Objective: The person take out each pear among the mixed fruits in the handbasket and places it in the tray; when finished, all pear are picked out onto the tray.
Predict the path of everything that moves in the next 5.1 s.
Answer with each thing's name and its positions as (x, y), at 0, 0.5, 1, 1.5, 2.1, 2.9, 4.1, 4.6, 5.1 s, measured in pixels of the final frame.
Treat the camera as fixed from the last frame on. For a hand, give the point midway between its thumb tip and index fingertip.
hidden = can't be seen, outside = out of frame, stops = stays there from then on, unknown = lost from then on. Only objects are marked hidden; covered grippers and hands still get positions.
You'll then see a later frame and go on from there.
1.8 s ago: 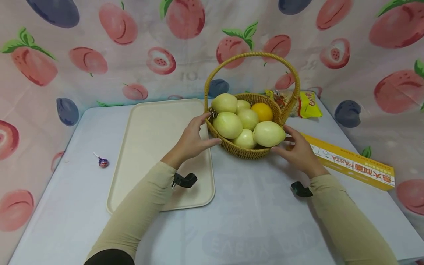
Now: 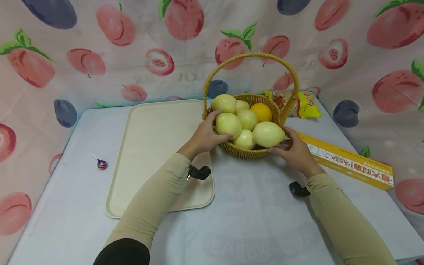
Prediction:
pale yellow-green pear: (229, 125) (220, 122) (198, 123) (178, 122) (158, 120) (142, 114) (138, 115) (135, 113) (133, 112)
left hand: (229, 123) (221, 120) (200, 121) (179, 120) (159, 119) (143, 113) (138, 111) (134, 109) (132, 108)

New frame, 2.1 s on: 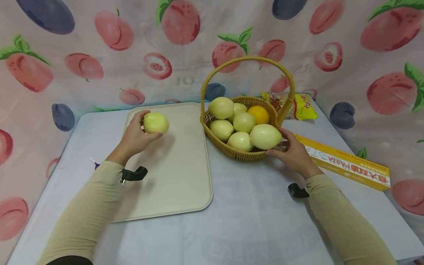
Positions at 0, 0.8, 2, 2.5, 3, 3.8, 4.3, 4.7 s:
pale yellow-green pear: (156, 124) (140, 117) (136, 118) (132, 116) stops
left hand: (157, 122) (141, 116) (136, 115) (132, 113) (130, 111) (129, 111) (131, 111) (157, 118)

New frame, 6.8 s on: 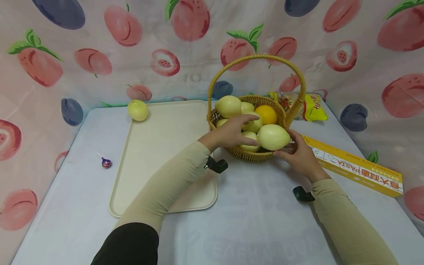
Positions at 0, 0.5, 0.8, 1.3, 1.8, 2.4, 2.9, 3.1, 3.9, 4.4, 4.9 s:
pale yellow-green pear: (273, 137) (273, 137) (274, 137) (273, 137) (269, 134) (251, 126) (243, 126) (241, 127) (234, 127) (226, 127) (214, 127)
left hand: (259, 131) (270, 135) (273, 134) (274, 135) (268, 131) (252, 125) (243, 125) (245, 124) (238, 125) (227, 124) (214, 125)

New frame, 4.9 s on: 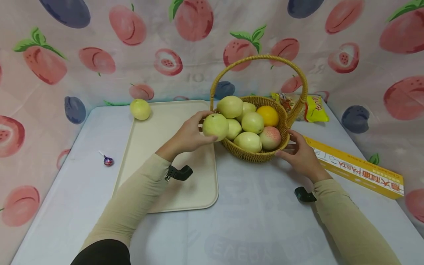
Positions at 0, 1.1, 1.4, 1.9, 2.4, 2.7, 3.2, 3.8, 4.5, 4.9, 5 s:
pale yellow-green pear: (215, 127) (181, 120) (177, 115) (177, 111) (177, 112) (177, 112) (178, 110) (180, 104) stops
left hand: (216, 124) (182, 120) (178, 114) (178, 110) (178, 110) (177, 109) (177, 108) (176, 105) (177, 105) (179, 105) (180, 106)

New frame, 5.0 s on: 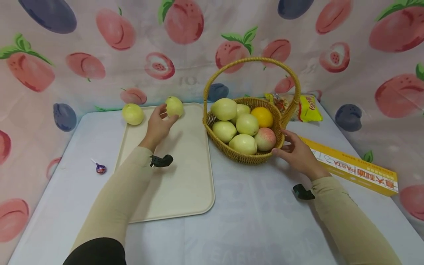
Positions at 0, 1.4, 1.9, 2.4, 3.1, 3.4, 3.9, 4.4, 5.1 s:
left hand: (174, 110) (223, 129) (241, 132) (248, 134) (249, 141) (249, 142) (250, 142) (254, 144) (255, 141)

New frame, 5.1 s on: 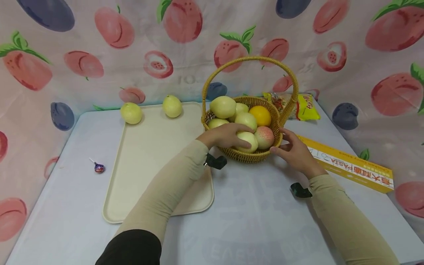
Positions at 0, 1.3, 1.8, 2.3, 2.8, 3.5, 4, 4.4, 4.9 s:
pale yellow-green pear: (246, 142) (242, 137) (242, 136) (239, 135) (229, 131) (220, 131) (222, 132) (220, 132) (196, 128)
left hand: (254, 139) (248, 134) (247, 134) (240, 132) (228, 128) (222, 125) (225, 129) (223, 130) (199, 126)

